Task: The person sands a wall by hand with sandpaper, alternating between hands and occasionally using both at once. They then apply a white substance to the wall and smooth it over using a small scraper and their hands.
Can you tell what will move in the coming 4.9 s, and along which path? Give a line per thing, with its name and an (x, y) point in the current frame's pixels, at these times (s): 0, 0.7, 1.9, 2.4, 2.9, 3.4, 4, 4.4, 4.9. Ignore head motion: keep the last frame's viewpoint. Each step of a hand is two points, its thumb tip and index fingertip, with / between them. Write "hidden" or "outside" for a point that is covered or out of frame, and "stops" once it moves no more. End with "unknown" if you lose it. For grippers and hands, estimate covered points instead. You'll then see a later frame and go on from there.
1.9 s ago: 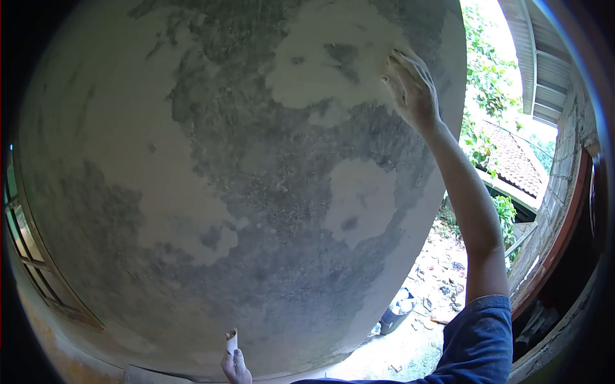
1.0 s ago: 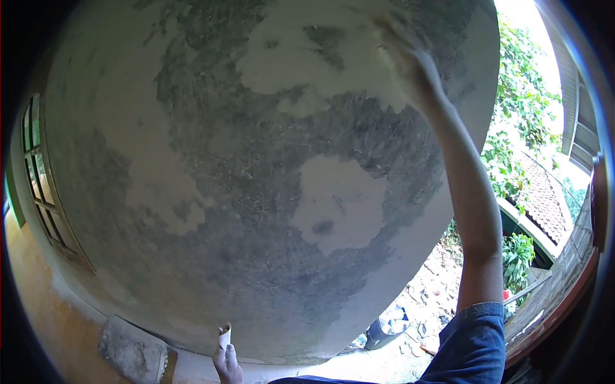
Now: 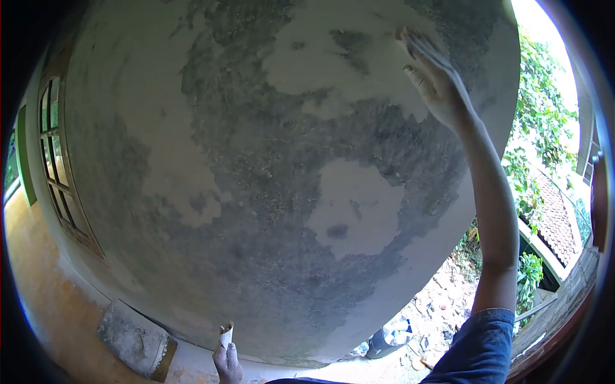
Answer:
flat sandpaper sheet: (411, 53) (410, 63) (386, 81) (351, 95) (291, 97) (270, 66) (277, 102) (320, 51) (297, 37)
curled sandpaper piece: (226, 336) (225, 332) (215, 324) (214, 310) (209, 302) (198, 302) (195, 302) (197, 304) (198, 307)
left hand: (229, 344)/(229, 338) (229, 343)/(227, 336) (218, 333)/(218, 325) (214, 321)/(216, 314) (207, 311)/(212, 311) (197, 310)/(202, 311) (193, 308)/(198, 304) (196, 311)/(201, 308) (199, 306)/(204, 302)
right hand: (406, 71)/(399, 43) (419, 72)/(408, 56) (403, 88)/(386, 80) (365, 114)/(353, 97) (303, 101)/(297, 82) (275, 91)/(269, 68) (299, 89)/(294, 75) (312, 67)/(308, 53) (307, 47)/(302, 36)

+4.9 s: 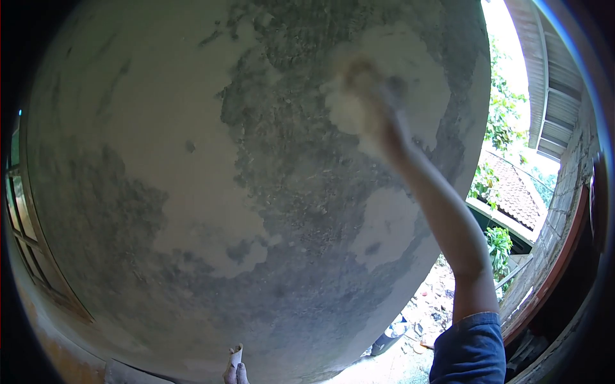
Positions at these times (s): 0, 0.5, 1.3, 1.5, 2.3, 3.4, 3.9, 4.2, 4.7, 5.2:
flat sandpaper sheet: (356, 77) (346, 72) (432, 46) (328, 82) (431, 48) (387, 162) (407, 161) (381, 253) (368, 272) (376, 277)
curled sandpaper piece: (236, 356) (236, 357) (231, 356) (235, 352) (231, 359) (242, 363) (266, 358) (301, 353) (328, 354) (343, 357)
left hand: (238, 356)/(239, 349) (237, 359)/(237, 351) (239, 365)/(238, 357) (243, 361)/(243, 355) (233, 357)/(233, 350) (240, 359)/(239, 351) (272, 365)/(269, 359) (308, 360)/(307, 357) (335, 359)/(331, 356) (351, 362)/(345, 358)
right hand: (366, 89)/(360, 76) (356, 88)/(342, 72) (414, 50)/(411, 41) (351, 90)/(340, 79) (411, 63)/(405, 50) (394, 177)/(390, 160) (409, 178)/(403, 163) (391, 263)/(383, 257) (379, 283)/(370, 279) (387, 284)/(379, 280)

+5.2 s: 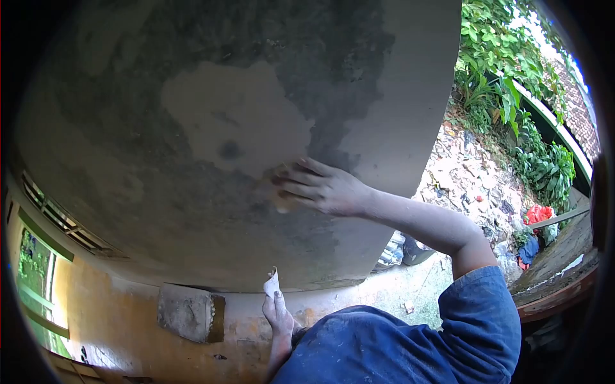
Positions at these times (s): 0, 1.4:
flat sandpaper sheet: (284, 187) (401, 57)
curled sandpaper piece: (271, 283) (289, 271)
left hand: (275, 292)/(277, 284) (292, 280)/(298, 281)
right hand: (308, 199)/(290, 192) (426, 76)/(412, 60)

